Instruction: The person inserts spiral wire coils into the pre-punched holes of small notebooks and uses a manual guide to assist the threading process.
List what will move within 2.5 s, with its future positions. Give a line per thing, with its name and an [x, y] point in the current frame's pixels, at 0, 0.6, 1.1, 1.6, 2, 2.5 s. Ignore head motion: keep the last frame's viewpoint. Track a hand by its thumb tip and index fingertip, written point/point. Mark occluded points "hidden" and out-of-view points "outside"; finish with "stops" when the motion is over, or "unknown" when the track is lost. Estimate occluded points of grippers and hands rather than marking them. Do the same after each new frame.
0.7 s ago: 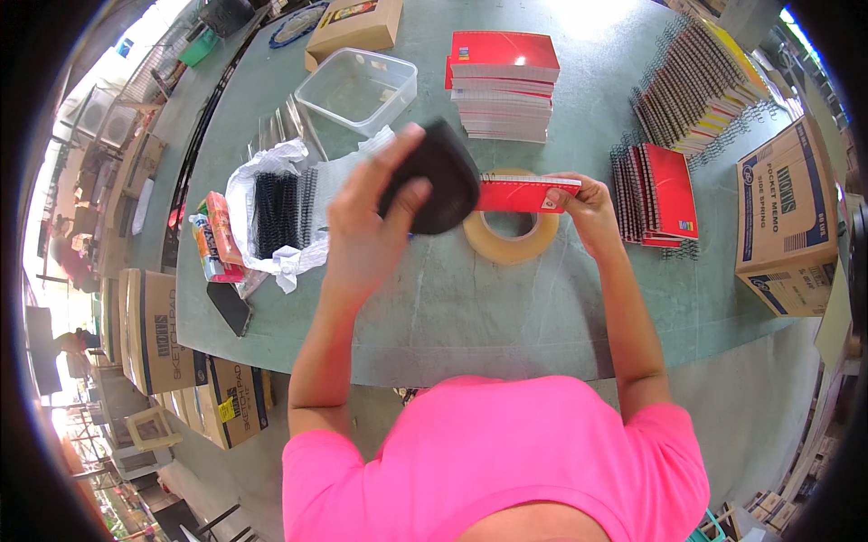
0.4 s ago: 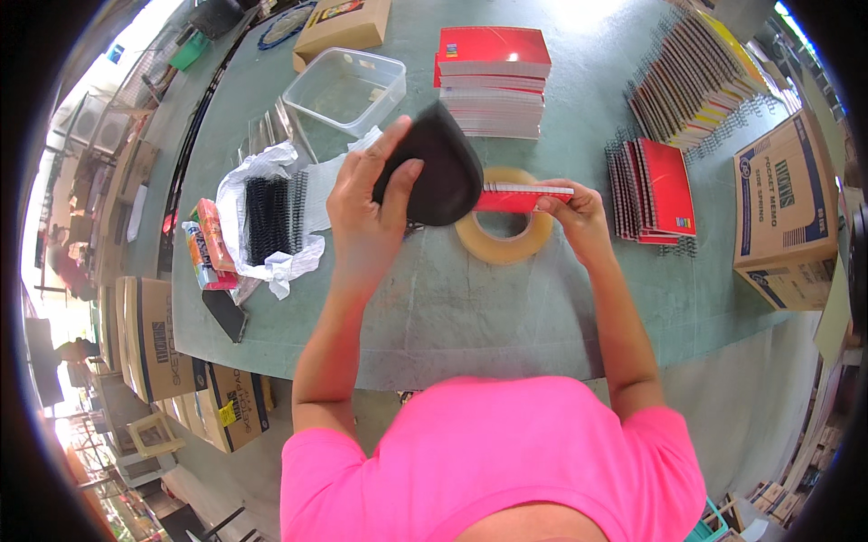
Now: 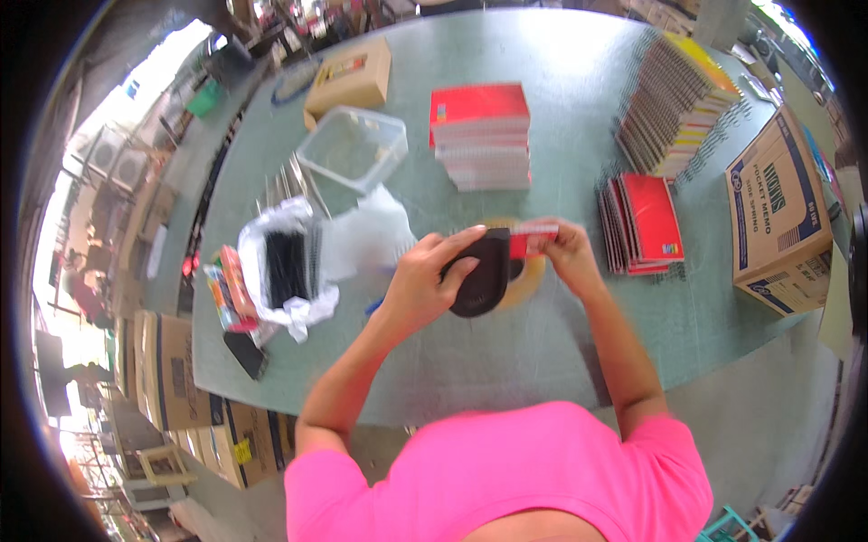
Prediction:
black rounded guide tool: [477, 271] [490, 220] [508, 351] stops
small red spiral notebook: [515, 243] [514, 246] [495, 249] [498, 251] [491, 254] [521, 246]
left hand: [462, 256]/[467, 221] [478, 234]/[482, 200] [517, 299]/[510, 274] [536, 256]/[536, 241] [547, 260]/[548, 247] [514, 247]/[514, 236]
right hand: [525, 241]/[519, 229] [520, 248]/[511, 235] [528, 251]/[521, 233] [533, 257]/[528, 249] [539, 256]/[532, 254] [539, 252]/[551, 228]

